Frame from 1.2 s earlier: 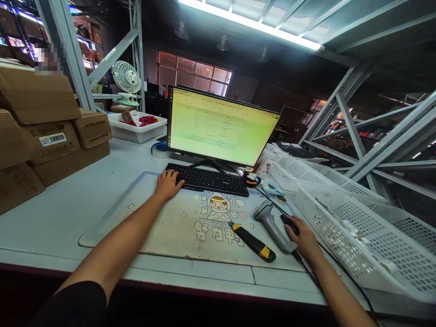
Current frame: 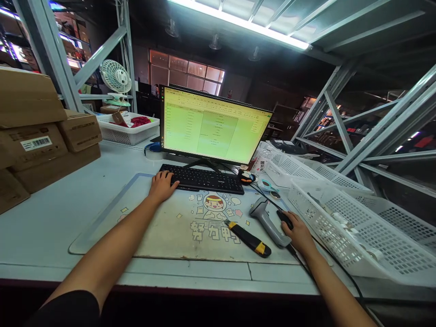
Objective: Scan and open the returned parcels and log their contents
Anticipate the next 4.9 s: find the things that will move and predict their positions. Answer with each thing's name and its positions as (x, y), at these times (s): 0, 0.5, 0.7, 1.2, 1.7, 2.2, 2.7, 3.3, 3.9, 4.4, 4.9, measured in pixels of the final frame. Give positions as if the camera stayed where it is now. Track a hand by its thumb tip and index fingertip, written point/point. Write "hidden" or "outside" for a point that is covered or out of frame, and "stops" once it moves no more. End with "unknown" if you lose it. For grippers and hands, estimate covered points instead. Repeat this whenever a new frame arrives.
right hand: (282, 220)/(280, 211) (282, 220)/(280, 212) (281, 221)/(278, 212) (280, 222)/(278, 213) (250, 186)/(249, 178) (197, 181)/(197, 174) (189, 185)/(194, 177) (183, 183)/(187, 178) (183, 178)/(185, 173) (182, 178)/(185, 174) (194, 175)/(203, 173)

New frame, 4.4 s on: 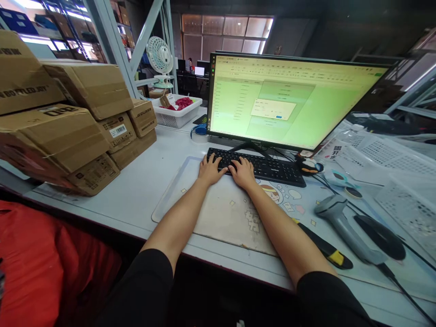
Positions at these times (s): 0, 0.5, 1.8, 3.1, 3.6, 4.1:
black computer mouse: (380, 236) (380, 236) (374, 224) (376, 233) stops
left hand: (226, 168)/(220, 158) (227, 168)/(220, 158) (224, 163)/(212, 152) (226, 160)/(216, 153) stops
right hand: (231, 165)/(233, 161) (244, 162)/(253, 160) (356, 217)/(357, 207) (370, 235)/(364, 222) unknown

